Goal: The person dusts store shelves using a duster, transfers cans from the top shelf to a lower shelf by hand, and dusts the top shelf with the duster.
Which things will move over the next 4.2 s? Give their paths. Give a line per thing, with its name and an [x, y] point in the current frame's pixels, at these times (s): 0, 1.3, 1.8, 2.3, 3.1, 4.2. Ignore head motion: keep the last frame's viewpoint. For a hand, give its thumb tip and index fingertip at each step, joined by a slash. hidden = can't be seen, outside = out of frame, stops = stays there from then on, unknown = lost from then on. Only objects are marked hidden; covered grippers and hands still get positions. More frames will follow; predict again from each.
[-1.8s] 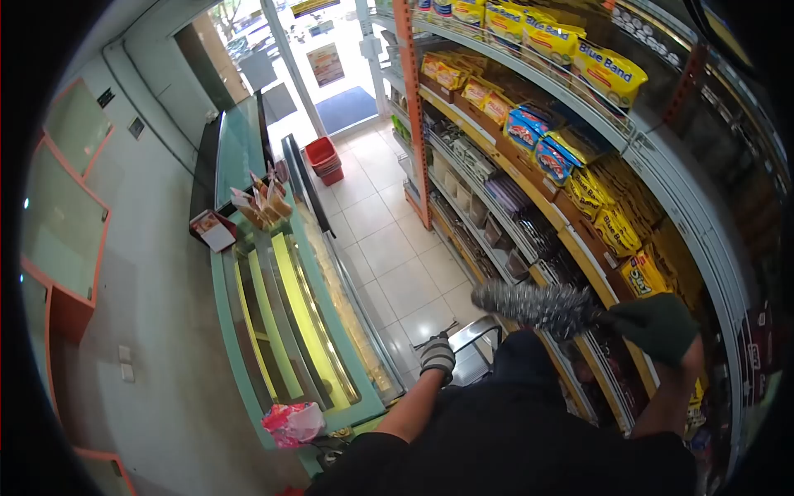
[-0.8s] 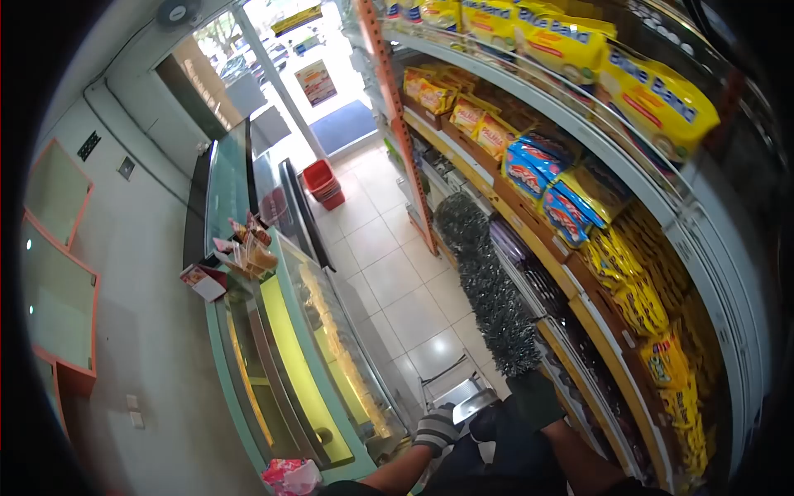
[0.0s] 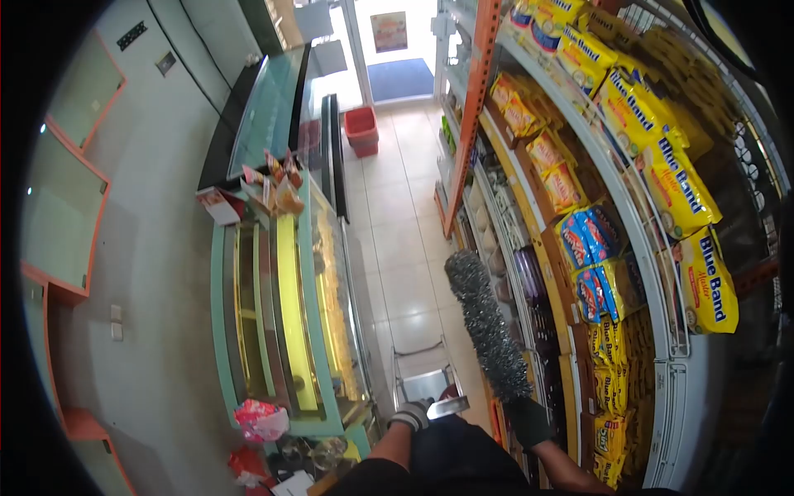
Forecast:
gray fluffy duster: [491, 335] hidden hidden [642, 413] [686, 453] hidden
left hand: [426, 419]/[431, 402] [645, 406]/[651, 294] [667, 255]/[703, 209] [731, 278]/[713, 262] unknown

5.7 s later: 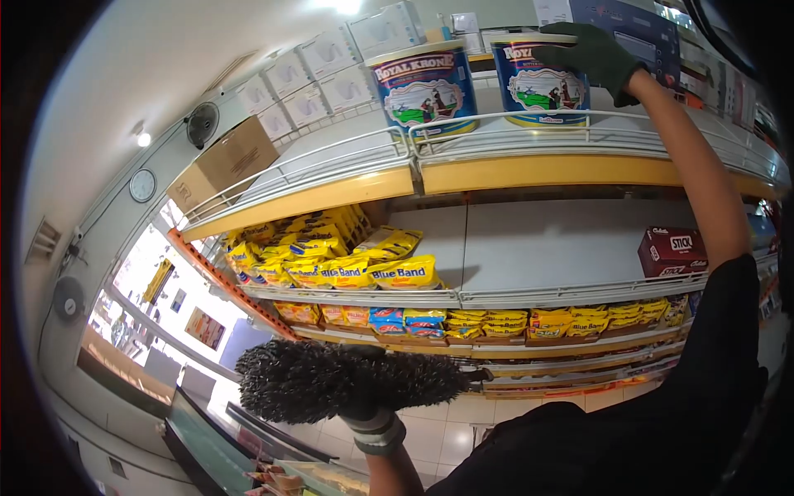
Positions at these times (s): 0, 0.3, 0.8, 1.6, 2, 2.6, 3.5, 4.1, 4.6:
gray fluffy duster: [357, 379] [356, 383] [363, 377] [314, 183] [356, 127] [342, 137] [293, 159] [259, 182] [213, 155]
blue Royal Krone can: [542, 82] [516, 82] [495, 83] [473, 86] [470, 85] [457, 80] [392, 100] [334, 121] [327, 119]
blue Royal Krone can: [426, 93] [426, 93] [403, 96] [379, 105] [393, 97] [379, 101] [324, 122] [284, 137] [281, 131]
left hand: [358, 368]/[360, 354] [366, 370]/[365, 357] [365, 364]/[369, 350] [276, 113]/[291, 108] [364, 42]/[362, 51] [344, 59]/[342, 67] [291, 87]/[284, 95] [250, 113]/[254, 120] [141, 98]/[169, 88]
right hand: [504, 44]/[520, 29] [527, 62]/[518, 33] [490, 53]/[500, 43] [471, 50]/[479, 42] [474, 60]/[482, 33] [447, 50]/[464, 24] [390, 64]/[406, 48] [317, 103]/[336, 74] [282, 99]/[272, 52]

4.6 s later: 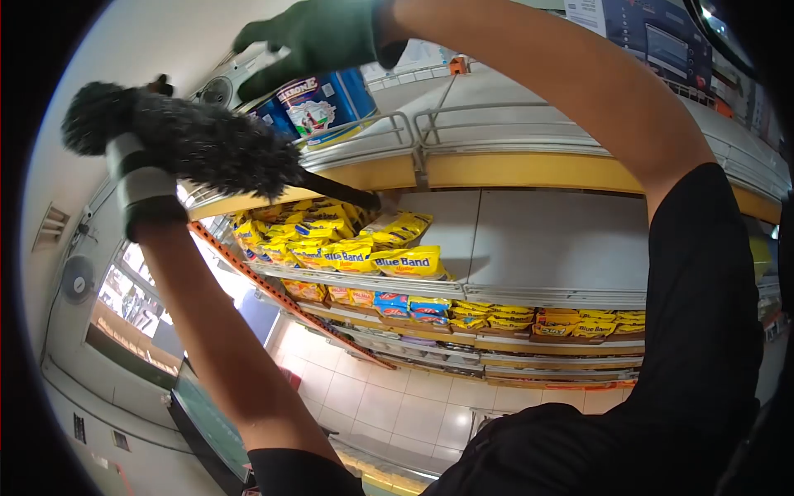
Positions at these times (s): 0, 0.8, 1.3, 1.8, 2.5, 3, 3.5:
gray fluffy duster: [205, 144] [588, 40] [635, 32] [647, 38] [580, 57] [590, 59] [678, 76]
left hand: [127, 95]/[156, 80] [442, 78]/[427, 49] [465, 121]/[451, 93] [460, 117]/[447, 95] [461, 115]/[450, 99] [464, 113]/[449, 101] [468, 117]/[448, 101]
right hand: [252, 93]/[252, 36] [671, 56]/[660, 35] unknown

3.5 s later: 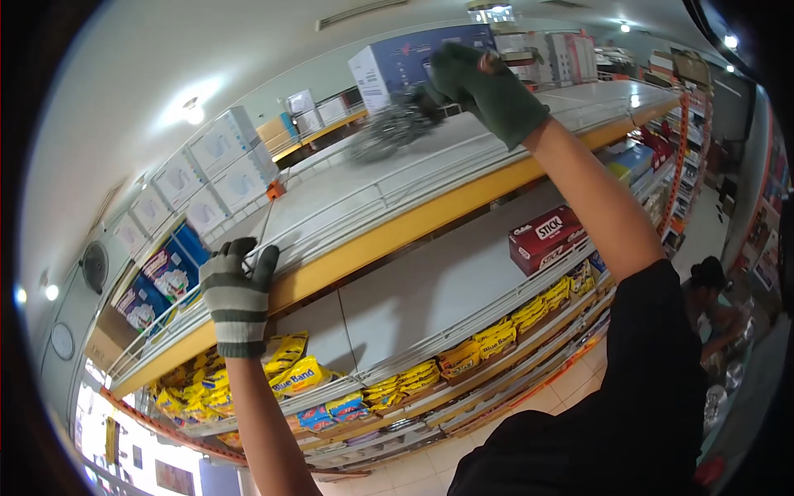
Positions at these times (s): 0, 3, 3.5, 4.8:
gray fluffy duster: [399, 124] hidden [447, 126] [599, 64]

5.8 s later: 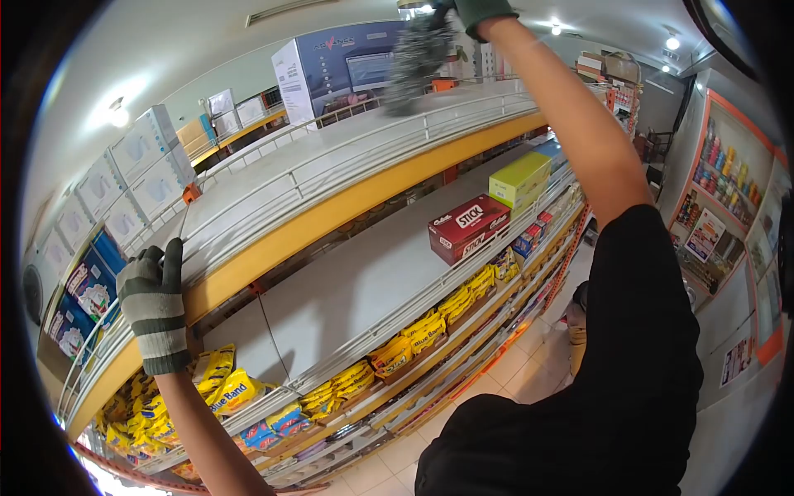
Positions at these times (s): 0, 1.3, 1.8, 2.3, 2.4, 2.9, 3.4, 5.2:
gray fluffy duster: [419, 55] [373, 98] [424, 72] [397, 83] [392, 85] [384, 84] [240, 145] [205, 131]
right hand: outside outside/[515, 14] outside unknown

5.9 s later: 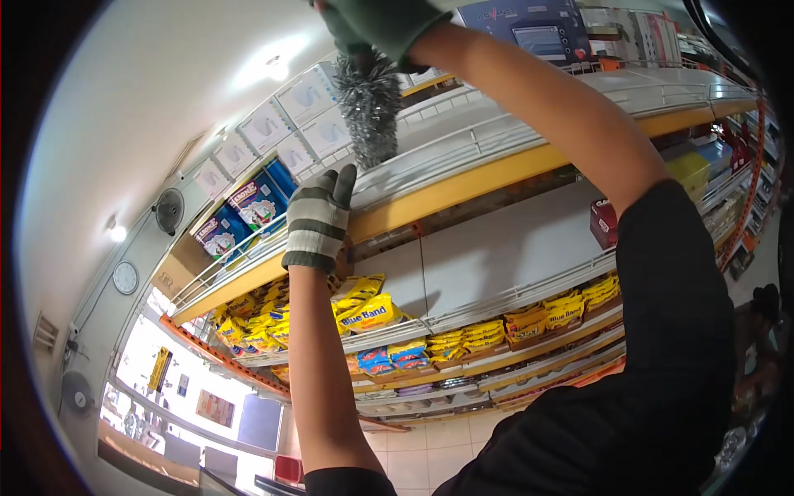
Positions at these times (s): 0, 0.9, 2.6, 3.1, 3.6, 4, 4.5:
gray fluffy duster: [368, 99] [355, 129] [325, 139] [322, 136] [319, 133] [317, 130] [312, 138]
left hand: [341, 186]/[346, 172] [352, 171]/[344, 176] [331, 202]/[305, 204] unknown
right hand: [310, 1]/[313, 11] [330, 4]/[359, 7] [246, 67]/[255, 62] unknown

